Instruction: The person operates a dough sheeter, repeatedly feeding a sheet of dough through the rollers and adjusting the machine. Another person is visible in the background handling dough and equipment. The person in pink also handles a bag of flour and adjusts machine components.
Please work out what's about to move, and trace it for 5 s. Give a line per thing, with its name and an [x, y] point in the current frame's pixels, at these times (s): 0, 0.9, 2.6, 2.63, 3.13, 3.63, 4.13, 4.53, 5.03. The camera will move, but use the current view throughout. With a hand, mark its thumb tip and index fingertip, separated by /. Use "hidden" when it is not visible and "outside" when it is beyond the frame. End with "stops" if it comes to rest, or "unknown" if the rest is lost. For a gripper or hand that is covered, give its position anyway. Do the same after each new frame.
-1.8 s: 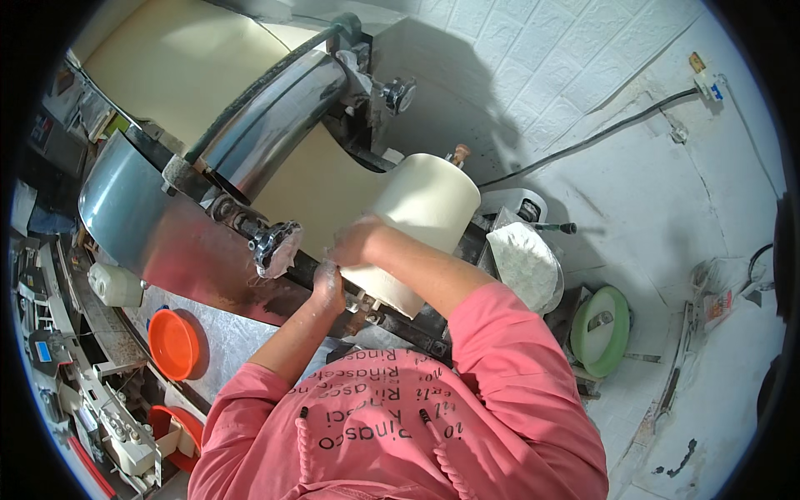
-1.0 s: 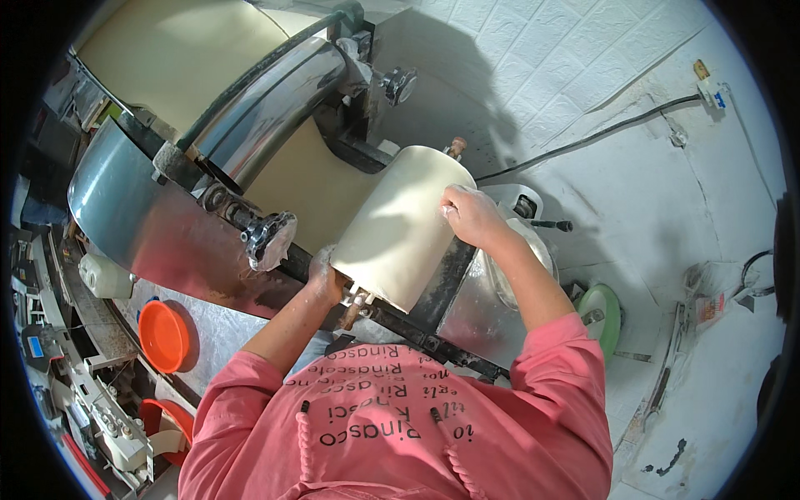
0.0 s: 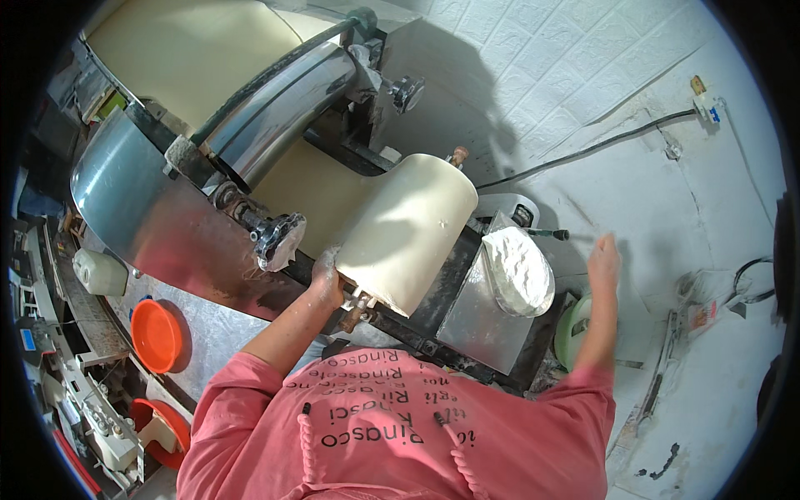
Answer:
right hand: [597, 241]/[599, 242] [425, 237]/[422, 208] [371, 246]/[365, 231] [383, 241]/[376, 225] [507, 288]/[509, 282] [399, 260]/[400, 237] [362, 216]/[364, 205] [456, 203]/[455, 207] [465, 198]/[466, 197]

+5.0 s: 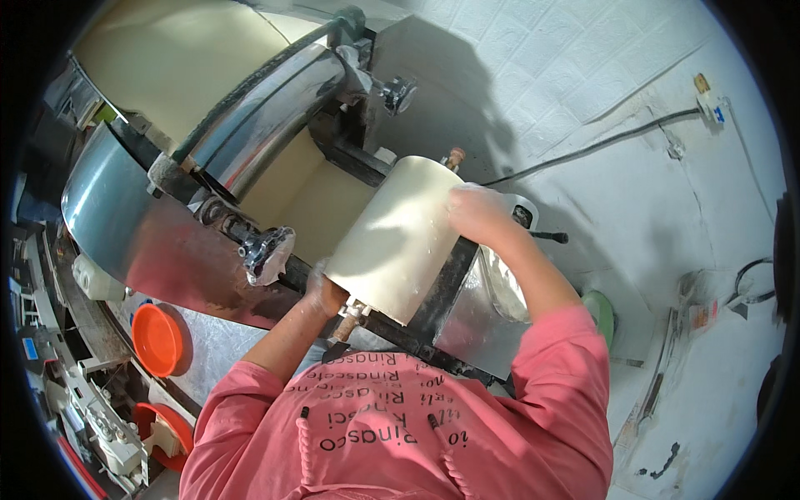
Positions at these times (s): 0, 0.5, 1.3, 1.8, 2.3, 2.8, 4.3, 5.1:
left hand: [337, 253]/[357, 250] [336, 254]/[355, 253] [337, 249]/[357, 243] [335, 254]/[355, 246] [338, 255]/[359, 250] [330, 250]/[347, 249] [322, 244]/[341, 243] [316, 234]/[333, 235]
right hand: [464, 203]/[465, 201] [460, 232]/[463, 198] [362, 251]/[361, 225] [391, 262]/[387, 235] [505, 292]/[508, 285] [370, 248]/[376, 219] [506, 293]/[503, 283] [379, 200]/[391, 189]

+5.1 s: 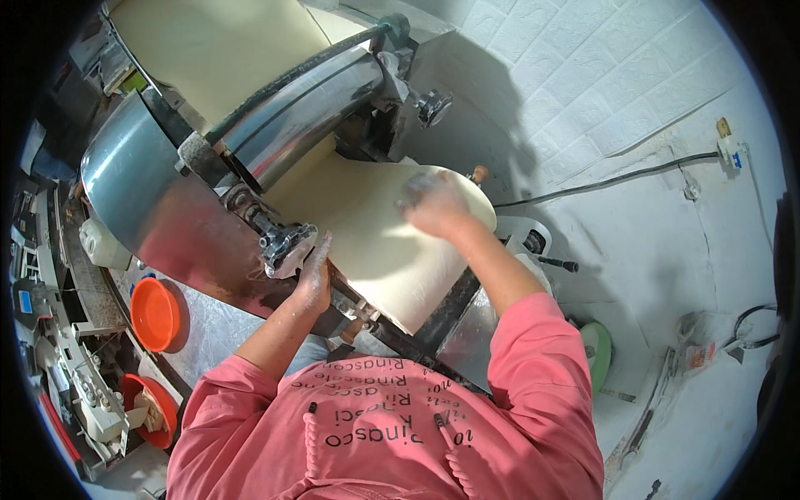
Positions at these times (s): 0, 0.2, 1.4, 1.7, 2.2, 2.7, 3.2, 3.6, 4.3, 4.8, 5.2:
left hand: [332, 235]/[348, 238] [351, 256]/[365, 251] [340, 251]/[360, 249] [348, 254]/[371, 252] [334, 241]/[348, 240] [325, 231]/[341, 241] [343, 244]/[357, 247] [342, 247]/[361, 245] [341, 255]/[363, 250] [335, 240]/[348, 241] [358, 265]/[370, 252]
right hand: [398, 208]/[410, 199] [349, 278]/[357, 259] [512, 307]/[508, 303] [448, 267]/[448, 252] [362, 256]/[371, 244] [390, 214]/[402, 210] [385, 228]/[393, 216] [393, 272]/[388, 246] [511, 291]/[509, 289] [408, 205]/[414, 186] [355, 271]/[358, 257]

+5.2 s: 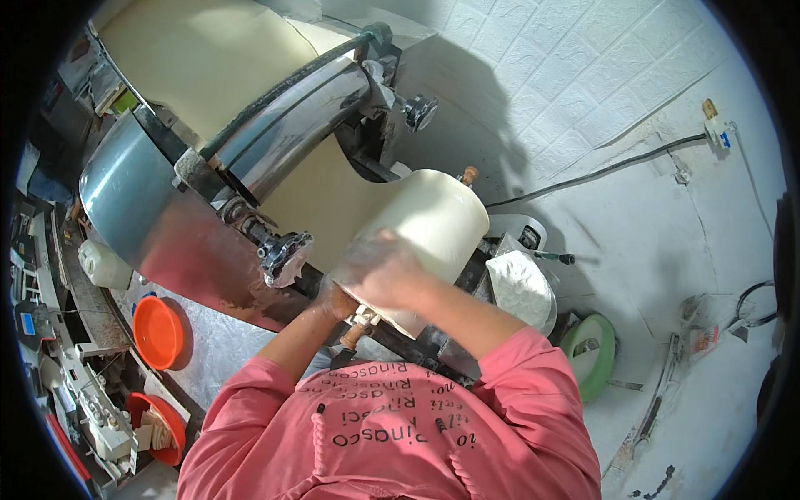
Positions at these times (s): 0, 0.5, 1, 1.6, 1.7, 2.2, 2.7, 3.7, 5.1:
left hand: [358, 271]/[369, 258] [332, 253]/[349, 248] [340, 254]/[354, 254] [338, 256]/[359, 254] [332, 252]/[351, 252] [336, 258]/[351, 254] [333, 253]/[350, 250] [335, 252]/[352, 251] [341, 256]/[353, 254]
right hand: [355, 276]/[357, 263] [347, 282]/[359, 271] [510, 309]/[505, 298] [386, 274]/[395, 241] [391, 233]/[399, 212] [366, 279]/[381, 261] [372, 288]/[371, 268] [382, 254]/[386, 235] [500, 267]/[503, 251]

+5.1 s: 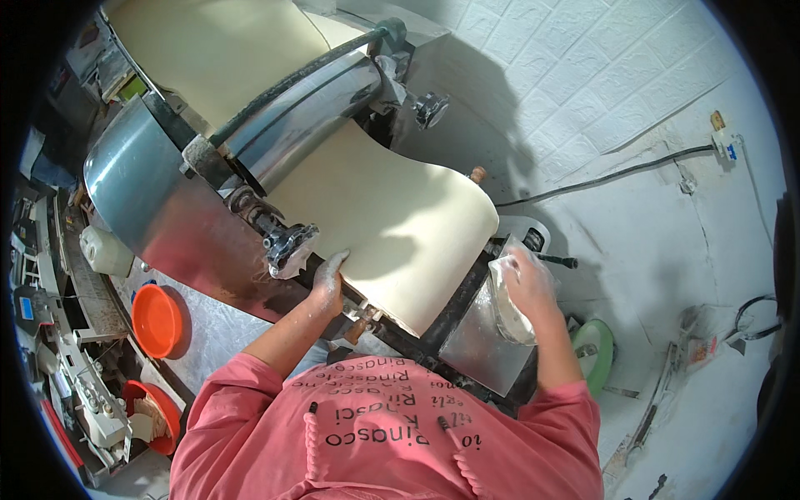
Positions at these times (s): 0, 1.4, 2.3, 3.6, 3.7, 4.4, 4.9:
left hand: [346, 250]/[358, 249] [346, 247]/[358, 247] [342, 251]/[357, 251] [343, 250]/[356, 250] [343, 251]/[356, 251] [345, 250]/[362, 249] [326, 239]/[336, 235]
right hand: [505, 268]/[508, 253] [394, 282]/[399, 257] [445, 263]/[448, 245] [465, 280]/[472, 258] [493, 275]/[504, 256] [493, 266]/[490, 263] [379, 233]/[387, 220]

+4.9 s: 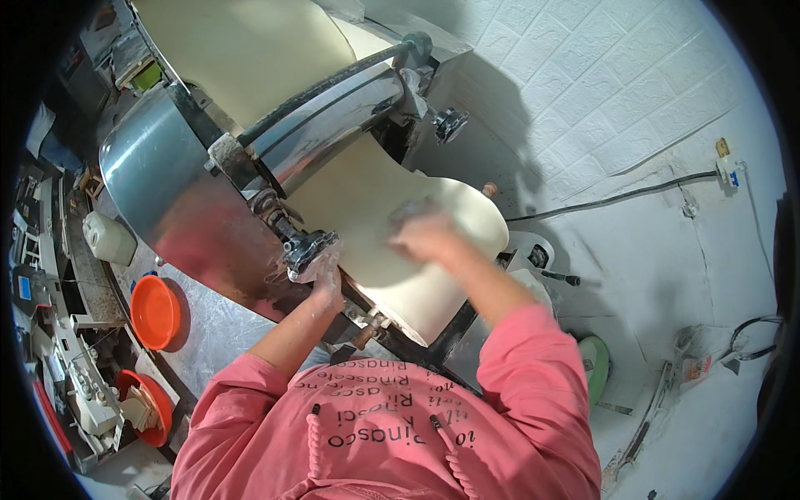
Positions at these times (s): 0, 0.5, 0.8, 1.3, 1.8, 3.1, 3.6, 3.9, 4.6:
left hand: [336, 245]/[346, 241] [348, 245]/[358, 239] [353, 251]/[365, 249] [354, 253]/[362, 252] [350, 256]/[366, 255] [351, 254]/[370, 252] [336, 243]/[350, 243] [353, 258]/[371, 257] [351, 253]/[367, 252]
right hand: [389, 242]/[397, 229] [422, 216]/[430, 192] [443, 288]/[447, 264] [521, 293]/[531, 286] [424, 274]/[428, 255] [382, 276]/[382, 252] [511, 325]/[514, 318] [510, 290]/[509, 289] [362, 295]/[364, 266]

